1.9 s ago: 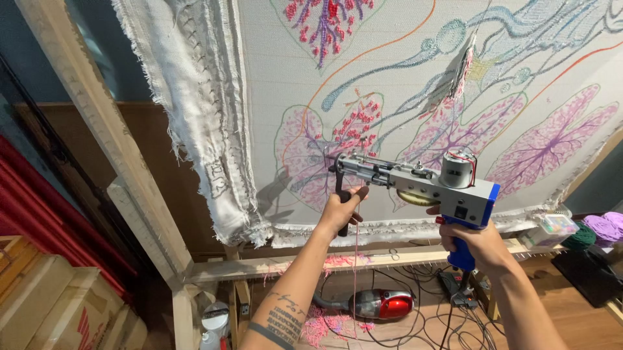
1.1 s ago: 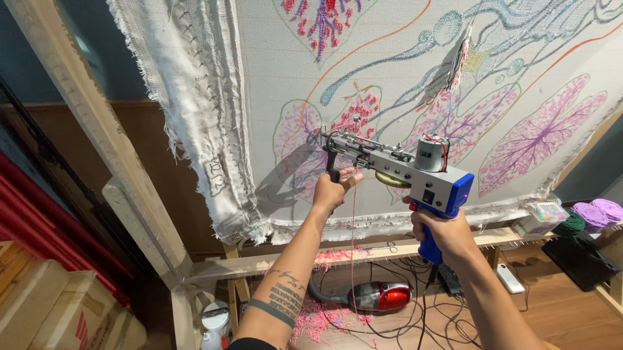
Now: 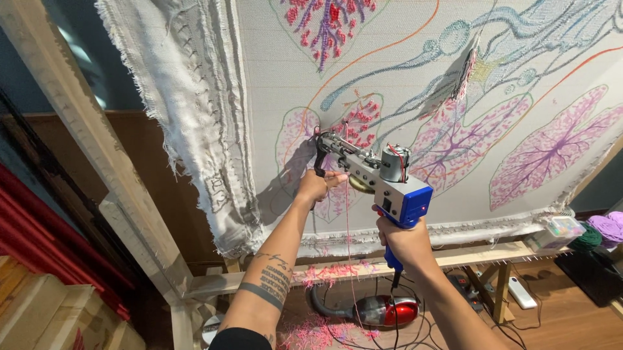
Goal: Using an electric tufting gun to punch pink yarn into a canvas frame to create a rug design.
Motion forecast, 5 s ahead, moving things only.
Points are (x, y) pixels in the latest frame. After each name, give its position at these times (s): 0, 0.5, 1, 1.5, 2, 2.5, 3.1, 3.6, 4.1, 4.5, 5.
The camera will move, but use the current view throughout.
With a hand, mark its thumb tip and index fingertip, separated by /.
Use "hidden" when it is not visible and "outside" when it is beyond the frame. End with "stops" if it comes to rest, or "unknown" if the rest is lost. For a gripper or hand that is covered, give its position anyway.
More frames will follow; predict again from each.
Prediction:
silver and blue tufting gun: (382, 181) (382, 172) (396, 174) (430, 178) (447, 174) (442, 178) (443, 179) (442, 181) (442, 185) (418, 187) (397, 204)
pink yarn strand: (348, 222) (353, 216) (364, 216) (372, 230) (375, 230) (374, 238) (371, 243) (369, 245) (371, 243) (353, 248) (351, 257)
left hand: (341, 180)/(334, 175) (347, 173)/(342, 169) (359, 178)/(355, 167) (374, 187)/(379, 186) (379, 182)/(384, 184) (378, 184)/(380, 185) (379, 197)/(380, 198) (375, 203)/(376, 206) (364, 199)/(377, 189) (355, 197)/(362, 195) (359, 210)/(361, 217)
right hand: (384, 227)/(374, 210) (383, 216)/(374, 200) (401, 216)/(398, 204) (445, 226)/(435, 205) (463, 236)/(447, 215) (458, 235)/(447, 219) (463, 235)/(444, 218) (465, 235)/(442, 217) (463, 233)/(441, 214) (456, 180)/(487, 143) (329, 183)/(325, 179)

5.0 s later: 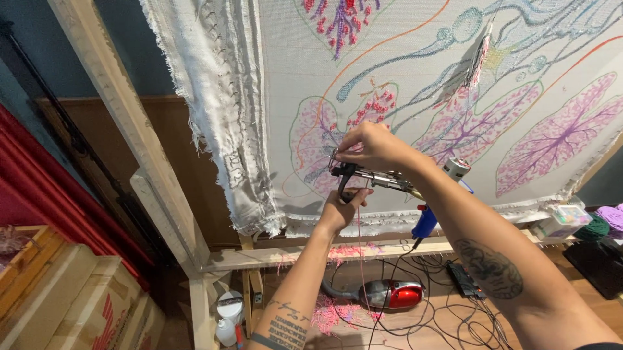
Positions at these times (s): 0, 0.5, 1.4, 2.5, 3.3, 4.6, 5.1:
silver and blue tufting gun: (404, 184) (401, 180) (420, 174) (470, 163) (442, 168) (418, 161) (379, 161)
pink yarn strand: (359, 231) (363, 230) (357, 230) (400, 217) (375, 220) (372, 216) (359, 209)
left hand: (368, 189)/(369, 196) (368, 186)/(371, 194) (355, 190)/(364, 186) (331, 141)/(323, 139) (370, 184)/(366, 179) (373, 172)/(363, 170) (352, 160)/(344, 160)
right hand: (340, 160)/(336, 158) (344, 144)/(342, 146) (478, 131)/(480, 119) (475, 200)/(462, 193) (450, 206)/(442, 197) (421, 192)/(424, 192) (373, 191)/(380, 187)

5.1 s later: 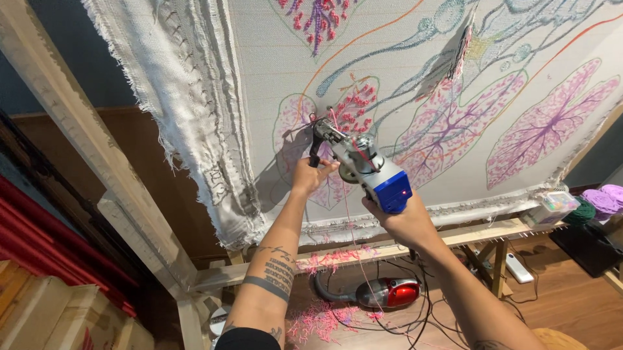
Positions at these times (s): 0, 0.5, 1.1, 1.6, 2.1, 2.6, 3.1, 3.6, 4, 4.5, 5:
silver and blue tufting gun: (365, 165) (369, 161) (378, 160) (425, 159) (438, 160) (429, 166) (419, 164) (404, 156) (374, 162) (405, 167) (408, 169)
pink yarn strand: (348, 214) (353, 209) (352, 208) (367, 217) (374, 218) (366, 225) (366, 226) (363, 215) (356, 211) (367, 218) (369, 219)
left hand: (337, 163)/(329, 164) (339, 162)/(331, 163) (343, 159)/(337, 159) (371, 167)/(374, 165) (378, 167)/(377, 170) (365, 187)/(369, 190) (369, 187)/(366, 188) (362, 170)/(358, 171) (345, 164)/(342, 163) (367, 174)/(361, 168) (367, 175)/(362, 170)
right hand: (360, 201)/(368, 196) (371, 199)/(367, 196) (377, 199)/(372, 192) (433, 204)/(437, 202) (448, 207)/(439, 191) (445, 214)/(429, 195) (432, 213)/(419, 194) (413, 201)/(405, 184) (377, 204)/(375, 208) (416, 210)/(417, 204) (422, 217)/(415, 204)

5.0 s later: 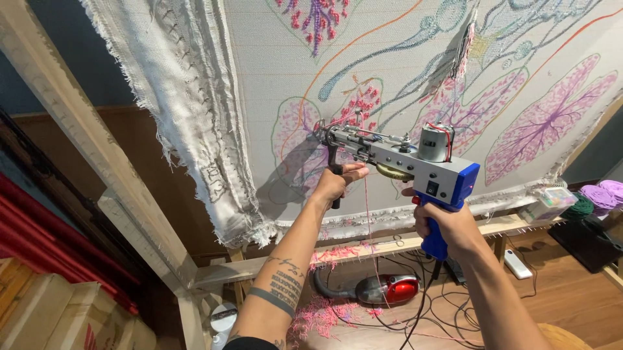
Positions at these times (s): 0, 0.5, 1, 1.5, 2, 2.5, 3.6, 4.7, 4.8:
silver and blue tufting gun: (407, 165) (386, 159) (373, 159) (394, 165) (396, 170) (378, 163) (403, 174) (369, 160) (370, 159)
pink yarn strand: (368, 216) (360, 211) (358, 208) (362, 214) (365, 218) (358, 212) (364, 221) (353, 206) (359, 205)
left hand: (366, 172)/(361, 167) (354, 163)/(349, 160) (339, 163)/(335, 159) (357, 167)/(352, 164) (360, 175)/(353, 170) (343, 164)/(339, 162) (357, 176)/(351, 174) (338, 159)/(336, 157) (339, 158)/(336, 156)
right hand: (419, 213)/(413, 200) (392, 200)/(386, 192) (376, 202)/(368, 193) (401, 204)/(402, 215) (407, 219)/(402, 209) (383, 208)/(376, 199) (414, 223)/(406, 207) (374, 204)/(364, 190) (375, 203)/(364, 189)

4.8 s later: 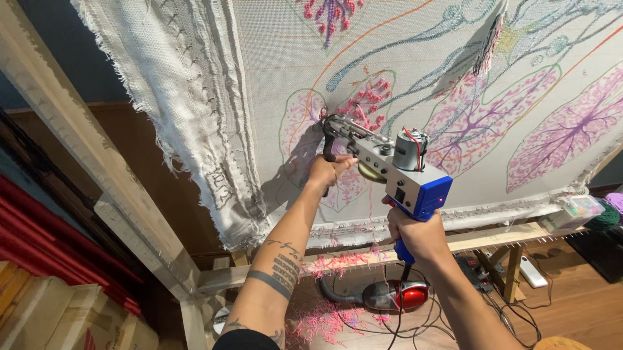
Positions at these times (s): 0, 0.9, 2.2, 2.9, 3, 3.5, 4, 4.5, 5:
silver and blue tufting gun: (387, 166) (439, 173) (465, 182) (468, 189) (469, 190) (476, 190) (482, 193) (450, 196) (435, 197)
pink yarn strand: (371, 212) (394, 222) (410, 224) (399, 235) (400, 237) (394, 244) (410, 244) (395, 239) (388, 241)
left hand: (351, 162)/(348, 159) (384, 177)/(390, 172) (349, 147)/(343, 129) (397, 189)/(399, 185) (399, 193)/(404, 191) (401, 205)/(397, 205) (401, 200)/(402, 198) (390, 196)/(385, 194) (378, 196)/(374, 194)
right hand: (395, 220)/(383, 204) (458, 229)/(442, 199) (482, 241)/(457, 211) (498, 255)/(467, 222) (499, 256)/(469, 223) (505, 260)/(474, 225) (503, 256)/(477, 226) (470, 260)/(455, 234) (455, 256)/(449, 239)

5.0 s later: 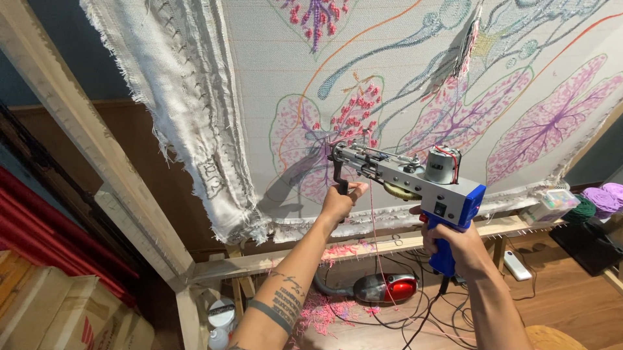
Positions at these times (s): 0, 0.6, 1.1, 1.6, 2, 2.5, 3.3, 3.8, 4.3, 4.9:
silver and blue tufting gun: (415, 185) (408, 181) (390, 174) (379, 169) (385, 166) (422, 172) (425, 176) (419, 176) (387, 172) (381, 168)
pink yarn strand: (374, 228) (369, 226) (366, 219) (362, 212) (361, 207) (374, 220) (377, 223) (374, 228) (370, 219) (360, 211)
left hand: (365, 187)/(361, 185) (361, 186)/(358, 185) (354, 177)/(349, 176) (349, 169)/(342, 170) (358, 164)/(352, 161) (374, 179)/(380, 180) (378, 191)/(379, 189) (376, 192)/(373, 185) (358, 176)/(353, 173) (349, 168)/(347, 165)
right hand: (429, 235)/(425, 220) (422, 232)/(414, 213) (399, 217)/(399, 223) (383, 208)/(388, 222) (390, 204)/(395, 217) (443, 224)/(424, 197) (446, 229)/(426, 204) (435, 230)/(419, 205) (396, 215)/(393, 218) (384, 205)/(379, 201)

